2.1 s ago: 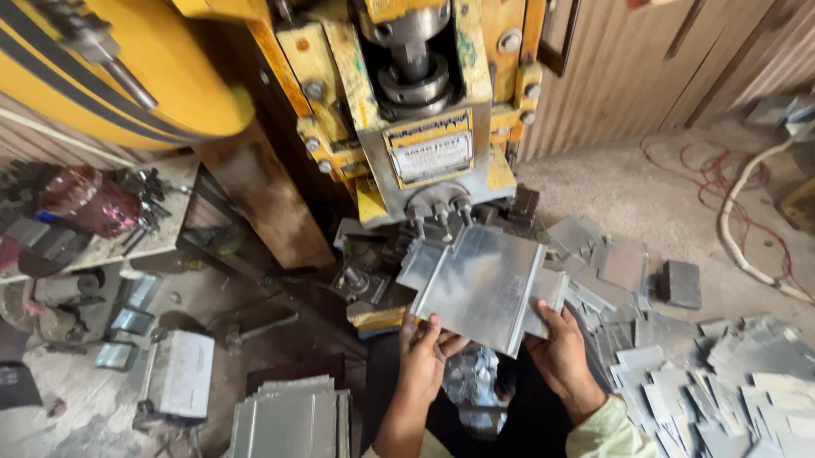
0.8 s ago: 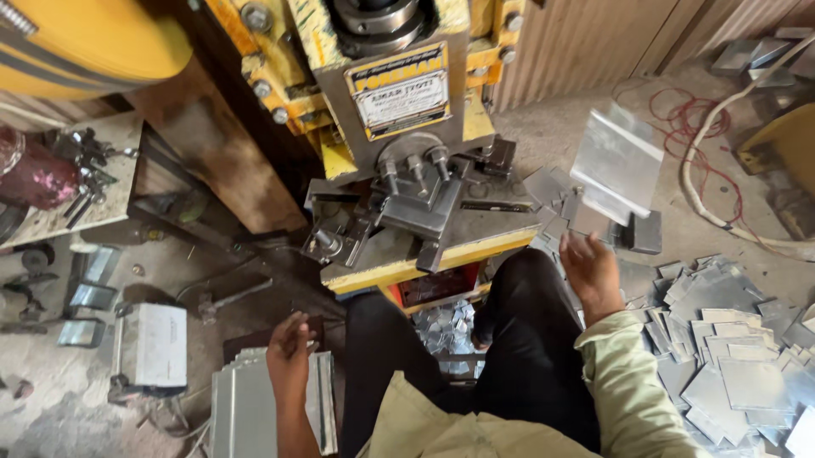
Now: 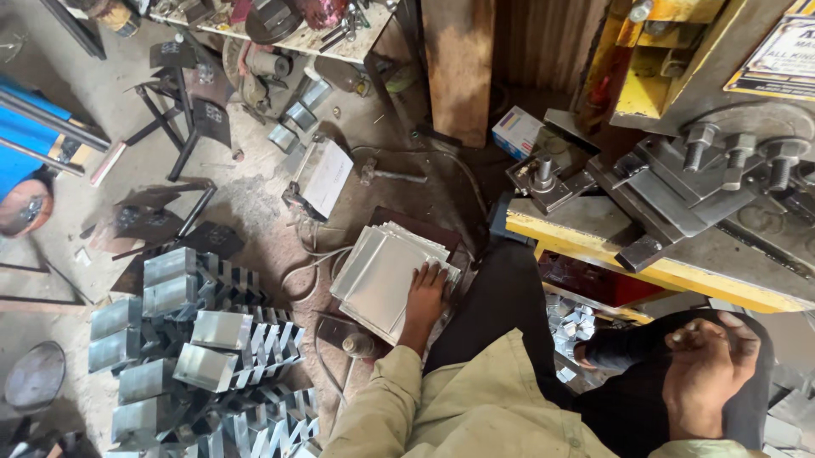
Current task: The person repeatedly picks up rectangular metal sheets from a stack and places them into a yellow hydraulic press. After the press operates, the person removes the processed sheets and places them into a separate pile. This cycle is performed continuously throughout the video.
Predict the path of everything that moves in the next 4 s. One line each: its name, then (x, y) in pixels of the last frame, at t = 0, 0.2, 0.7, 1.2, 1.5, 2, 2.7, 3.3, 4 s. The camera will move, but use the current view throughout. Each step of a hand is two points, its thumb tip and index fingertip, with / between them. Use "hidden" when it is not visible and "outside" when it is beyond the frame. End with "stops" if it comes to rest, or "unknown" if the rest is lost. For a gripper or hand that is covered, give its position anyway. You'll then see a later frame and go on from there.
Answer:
ribbed metal sheet: (387, 280) (387, 280) (387, 280) (392, 281) (397, 239) (650, 335) (660, 256) (652, 263) (685, 270)
left hand: (450, 283)/(446, 267) (444, 288)/(443, 272) (441, 301)/(440, 278) (380, 312)/(362, 313) (390, 294)/(386, 286) (591, 290)/(610, 286) (519, 261)/(551, 252) (497, 229)/(520, 223) (591, 259)/(602, 256)
right hand: (708, 333)/(722, 326) (703, 330)/(716, 321) (703, 326)/(713, 318) (674, 322)/(678, 318) (658, 320)/(651, 316) (707, 380)/(695, 336) (696, 296)/(704, 273) (694, 308)/(709, 281) (750, 348)/(737, 327)

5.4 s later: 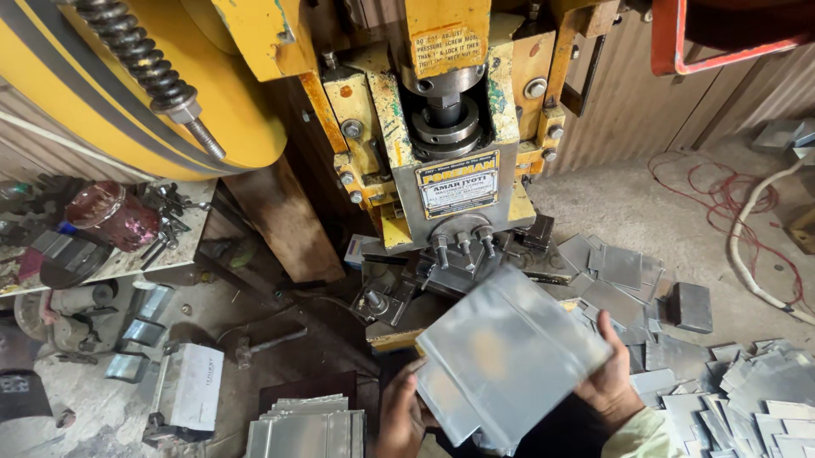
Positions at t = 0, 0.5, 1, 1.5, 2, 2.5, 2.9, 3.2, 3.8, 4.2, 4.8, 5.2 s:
ribbed metal sheet: (509, 359) (476, 342) (476, 324) (487, 368) (494, 335) (502, 316) (502, 315) (502, 314) (529, 363) (618, 338) hidden hidden
left hand: (407, 378)/(427, 360) (426, 400)/(419, 376) (420, 368)/(422, 344) (391, 369)/(418, 357) (443, 364)/(436, 347) (446, 344)/(453, 342) (447, 340)/(454, 335) (446, 342)/(453, 341) (455, 373)/(461, 373) (427, 382)/(442, 367) (358, 428)/(337, 404) (362, 437)/(340, 413)
right hand: (594, 326)/(551, 325) (516, 352)/(516, 333) (514, 325)/(515, 309) (531, 351)/(522, 330) (565, 356)/(546, 341) (561, 338)/(555, 324) (562, 332)/(556, 318) (561, 331)/(556, 317) (605, 360)/(579, 350) (685, 365)/(665, 345) (616, 338)/(615, 336) (482, 380)/(476, 375)

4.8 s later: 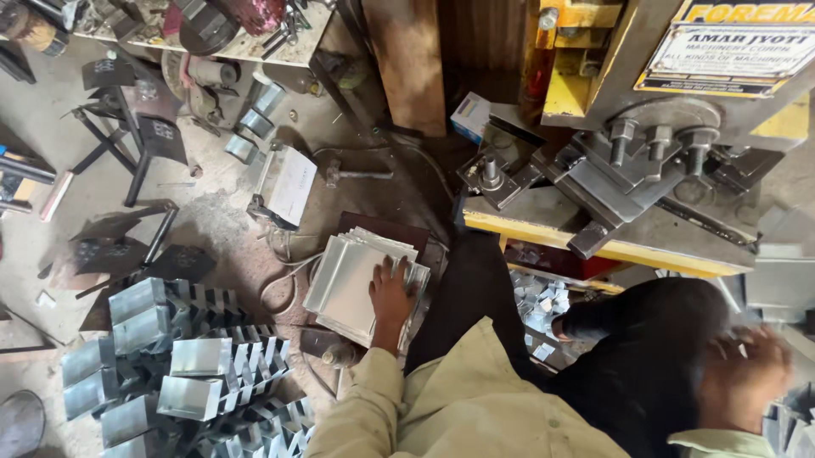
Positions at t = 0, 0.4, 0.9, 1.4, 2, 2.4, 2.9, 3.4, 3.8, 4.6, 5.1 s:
ribbed metal sheet: (359, 289) (359, 289) (359, 289) (350, 303) (459, 274) (609, 291) (633, 250) (620, 294) (650, 304) (684, 284) (682, 259)
left hand: (416, 287)/(404, 259) (417, 295)/(405, 268) (410, 281)/(399, 259) (388, 279)/(392, 252) (339, 274)/(317, 271) (479, 297)/(463, 278) (458, 289)/(439, 267) (457, 250)/(464, 233) (523, 267)/(536, 254) (540, 261)/(565, 284) (543, 241)/(557, 261)
right hand: (753, 326)/(753, 324) (569, 302)/(563, 293) (561, 316)/(553, 309) (557, 320)/(547, 315) (528, 381)/(508, 351) (611, 359)/(611, 324) (655, 290)/(646, 265) (657, 322)/(645, 299) (712, 300)/(669, 291) (719, 341)/(714, 314) (722, 302)/(719, 279)

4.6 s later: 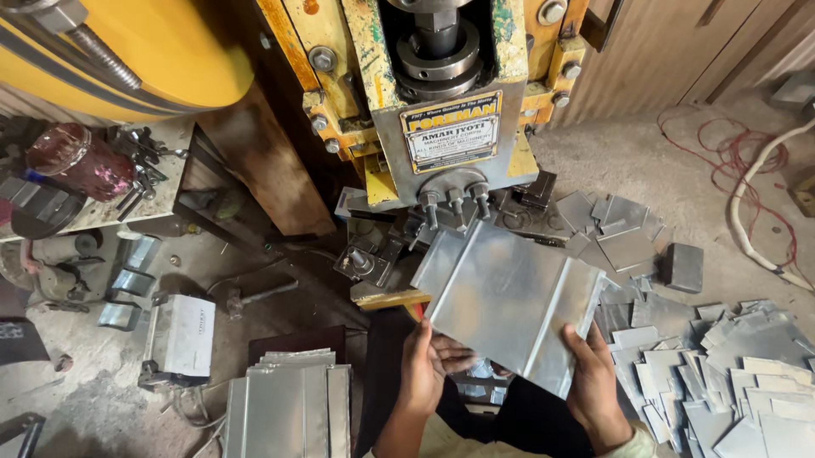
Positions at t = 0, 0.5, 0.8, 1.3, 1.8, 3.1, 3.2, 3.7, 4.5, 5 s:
ribbed metal sheet: (506, 302) (496, 285) (498, 279) (485, 333) (463, 297) (474, 282) (475, 307) (480, 291) (490, 273) (638, 242)
left hand: (421, 320)/(451, 331) (419, 301)/(439, 313) (421, 297)/(439, 305) (395, 342)/(413, 316) (417, 355)/(409, 324) (372, 322)/(410, 299) (368, 320)/(409, 305) (430, 329)/(432, 302) (424, 299)/(428, 280) (380, 358)/(399, 346)
right hand: (571, 331)/(566, 309) (559, 300)/(553, 281) (558, 293)/(552, 277) (541, 288)/(520, 285) (506, 313)/(502, 289) (519, 282)/(518, 267) (522, 296)/(511, 282) (559, 313)/(534, 299) (547, 291)/(537, 280) (700, 306)/(701, 299)

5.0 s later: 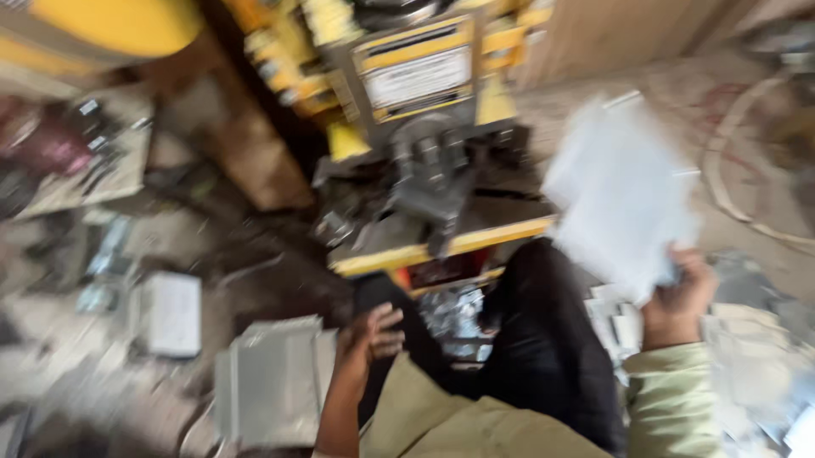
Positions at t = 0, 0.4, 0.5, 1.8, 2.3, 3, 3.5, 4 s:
ribbed metal sheet: (620, 197) (599, 201) stops
ribbed metal sheet: (265, 385) (265, 385) (265, 385) (323, 293) (470, 303) (442, 272) (449, 253) (456, 274)
left hand: (367, 320)/(386, 309) (332, 344)/(306, 329) (334, 346)/(308, 331) (236, 353)/(241, 358) (393, 397)/(408, 385) (339, 347)/(341, 341) (346, 343)/(347, 333) (296, 311)/(322, 292)
right hand: (678, 254)/(679, 247) (604, 259)/(600, 252) (588, 264)/(592, 253) (473, 315)/(428, 342) (524, 325)/(510, 297) (484, 279)/(487, 255) (485, 257)/(486, 238) (498, 273)/(499, 247)

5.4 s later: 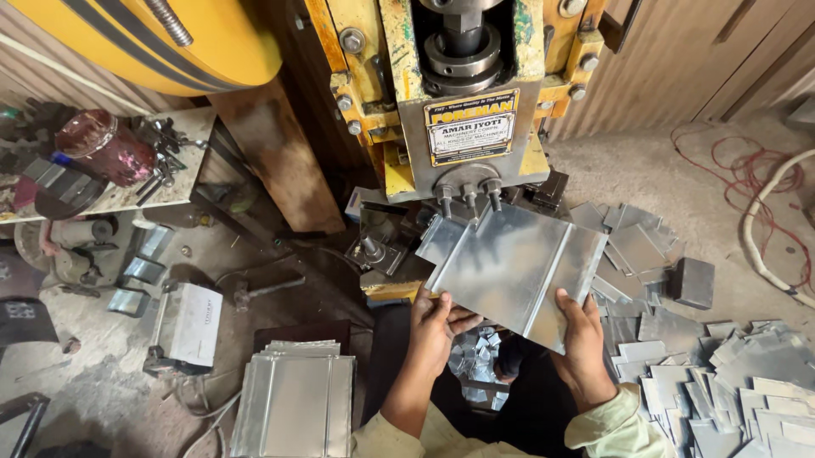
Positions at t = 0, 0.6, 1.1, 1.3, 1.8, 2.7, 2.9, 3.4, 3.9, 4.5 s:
ribbed metal sheet: (509, 267) (474, 310) (476, 287) (481, 277) (475, 287) (501, 267) (502, 267) (499, 274) (691, 248) (599, 241)
left hand: (446, 290)/(447, 292) (413, 345)/(414, 326) (426, 331)/(432, 311) (429, 325)/(437, 305) (376, 311)/(420, 298) (434, 292)/(444, 280) (438, 292)/(448, 280) (433, 290)/(437, 285) (397, 360)/(407, 344) (362, 383)/(331, 358)
right hand: (562, 293)/(559, 277) (590, 276)/(533, 275) (513, 305)/(505, 290) (518, 297)/(514, 280) (514, 309)/(513, 290) (570, 282)/(553, 274) (574, 285)/(561, 275) (560, 302)/(552, 285) (747, 326)/(739, 316) (584, 300)/(580, 293)

